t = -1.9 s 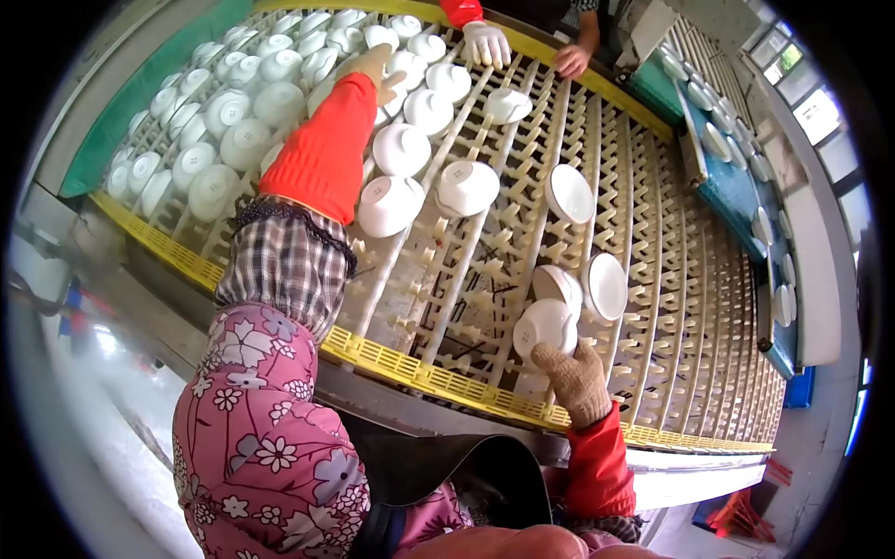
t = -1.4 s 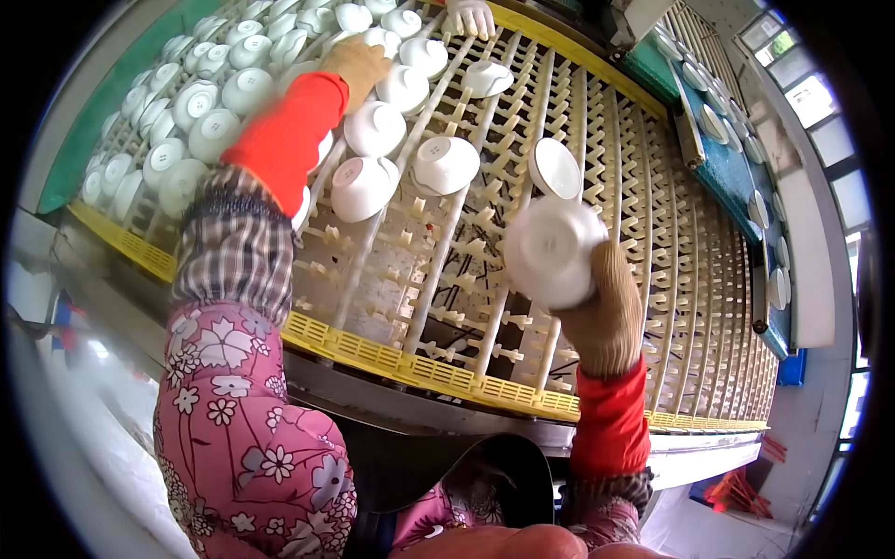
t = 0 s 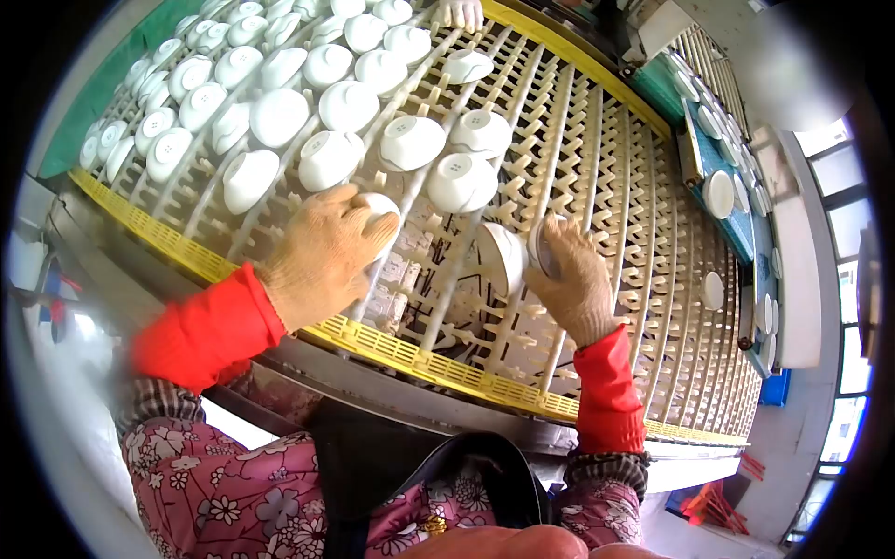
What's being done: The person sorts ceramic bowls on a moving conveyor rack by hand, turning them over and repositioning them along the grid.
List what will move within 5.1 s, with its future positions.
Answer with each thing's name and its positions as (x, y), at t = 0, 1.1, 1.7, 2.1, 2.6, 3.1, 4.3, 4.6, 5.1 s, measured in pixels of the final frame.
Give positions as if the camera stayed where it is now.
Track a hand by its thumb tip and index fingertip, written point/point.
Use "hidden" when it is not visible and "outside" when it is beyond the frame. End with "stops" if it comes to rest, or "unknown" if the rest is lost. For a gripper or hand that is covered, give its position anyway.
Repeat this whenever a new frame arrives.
white ceramic bowl: (543, 246) (525, 206) stops
white ceramic bowl: (375, 212) (366, 235) stops
white ceramic bowl: hidden hidden hidden hidden (746, 380) (724, 327) (601, 322) (485, 276) (448, 292)
white ceramic bowl: hidden hidden hidden hidden hidden hidden hidden (724, 299) (699, 290)
left hand: (371, 280)/(395, 215) (282, 218)/(284, 174) (435, 335)/(416, 316) (568, 391)/(583, 355) (613, 370)/(614, 331) (613, 367)/(606, 333) (611, 323)/(612, 283) (524, 299)/(485, 281) (646, 359)/(654, 318)
right hand: (530, 261)/(546, 220) (623, 359)/(623, 345) (615, 363)/(611, 357) (618, 384)/(611, 368) (682, 369)/(685, 356) (704, 326)/(725, 311) (688, 354)/(697, 346) (703, 344)/(710, 336) (684, 300)/(686, 296)

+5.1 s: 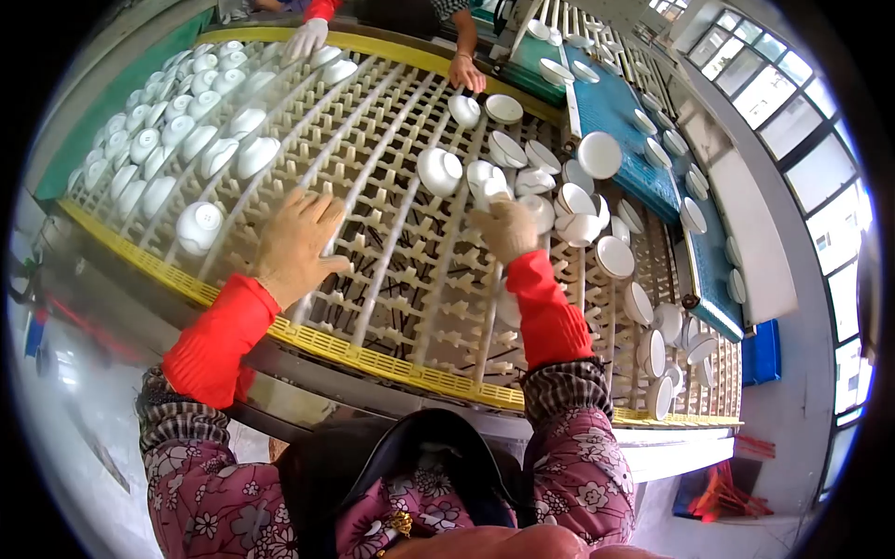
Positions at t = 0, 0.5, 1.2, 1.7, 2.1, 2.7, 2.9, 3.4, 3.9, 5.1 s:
white ceramic bowl: (496, 200) (405, 276) (309, 247) (256, 231) stops
white ceramic bowl: hidden (571, 176) (585, 247) (573, 224) (562, 239) (428, 272) (411, 260) (411, 260) (412, 252) (297, 265)
white ceramic bowl: hidden hidden hidden (575, 218) (564, 238) (424, 265) (384, 247) (293, 208) (291, 239) (291, 239)
white ceramic bowl: hidden hidden hidden hidden hidden (597, 237) (597, 237) (593, 232) (494, 207) (382, 209)
left hand: (351, 259)/(340, 206) (385, 316)/(374, 292) (281, 212)/(261, 201) (393, 287)/(389, 248) (434, 293)/(437, 243) (434, 311)/(416, 256) (400, 332)/(402, 277) (290, 212)/(286, 196) (412, 285)/(407, 250) (280, 223)/(268, 208)
right hand: (476, 217)/(487, 216) (547, 210)/(565, 189) (546, 276)/(554, 281) (589, 231)/(591, 233) (570, 231)/(564, 226) (430, 130)/(449, 108) (454, 172)/(468, 136) (573, 245)/(581, 244) (499, 221)/(505, 196) (480, 247)/(479, 228)

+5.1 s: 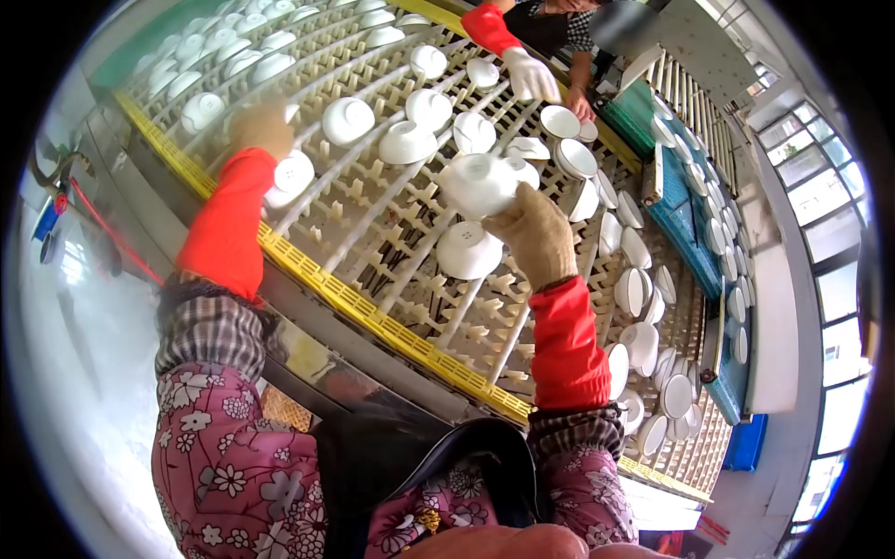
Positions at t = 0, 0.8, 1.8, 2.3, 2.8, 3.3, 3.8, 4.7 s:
white ceramic bowl: (478, 184) (445, 179) (439, 170) stops
white ceramic bowl: hidden (584, 283) (494, 194) stops
white ceramic bowl: hidden (635, 292) (645, 291) (554, 312) (346, 196) (352, 195) (340, 199) (340, 199)
white ceramic bowl: hidden (645, 345) (640, 333) (632, 351) (572, 329) (413, 245) (415, 239) (411, 248)
white ceramic bowl: hidden hidden hidden (636, 287) (636, 287) (636, 287) (599, 320) (471, 244)
left hand: (287, 123)/(280, 103) (434, 216)/(440, 180) (616, 303)/(623, 285) (592, 295)/(579, 285) (330, 192)/(317, 194) (392, 213)/(370, 174) (420, 266)/(416, 216) (583, 421)/(597, 406)
right hand: (508, 217)/(515, 196) (587, 288)/(600, 270) (619, 338)/(629, 343) (605, 364)/(618, 361) (581, 334)/(573, 323) (590, 327)/(613, 299) (600, 335)/(591, 329) (643, 375)/(646, 380)

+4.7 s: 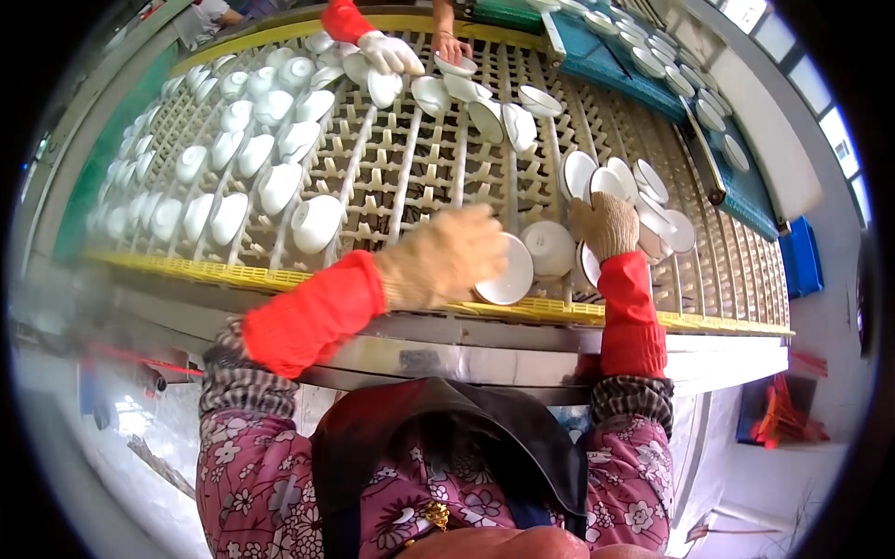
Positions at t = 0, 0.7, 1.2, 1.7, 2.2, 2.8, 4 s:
white ceramic bowl: (503, 268) (441, 247) (344, 144) (336, 146) stops
white ceramic bowl: hidden (581, 186) (588, 194) (536, 151) (388, 124) (390, 140) (390, 140)
white ceramic bowl: (610, 187) (486, 116) (486, 116) (486, 116) (486, 116) (486, 131) (484, 129)
white ceramic bowl: hidden hidden hidden hidden hidden (584, 175) (427, 171)
left hand: (469, 286)/(478, 259) (448, 241)/(471, 225) (370, 161)/(340, 149) (358, 163)/(359, 166) (412, 148)/(382, 139) (490, 100)/(474, 111) (526, 170)/(519, 132)
right hand: (572, 206)/(591, 213) (432, 151)/(435, 139) (558, 213)/(574, 216) (540, 143)/(533, 130) (555, 150)/(568, 131) (574, 189)/(580, 196) (630, 238)/(636, 215)

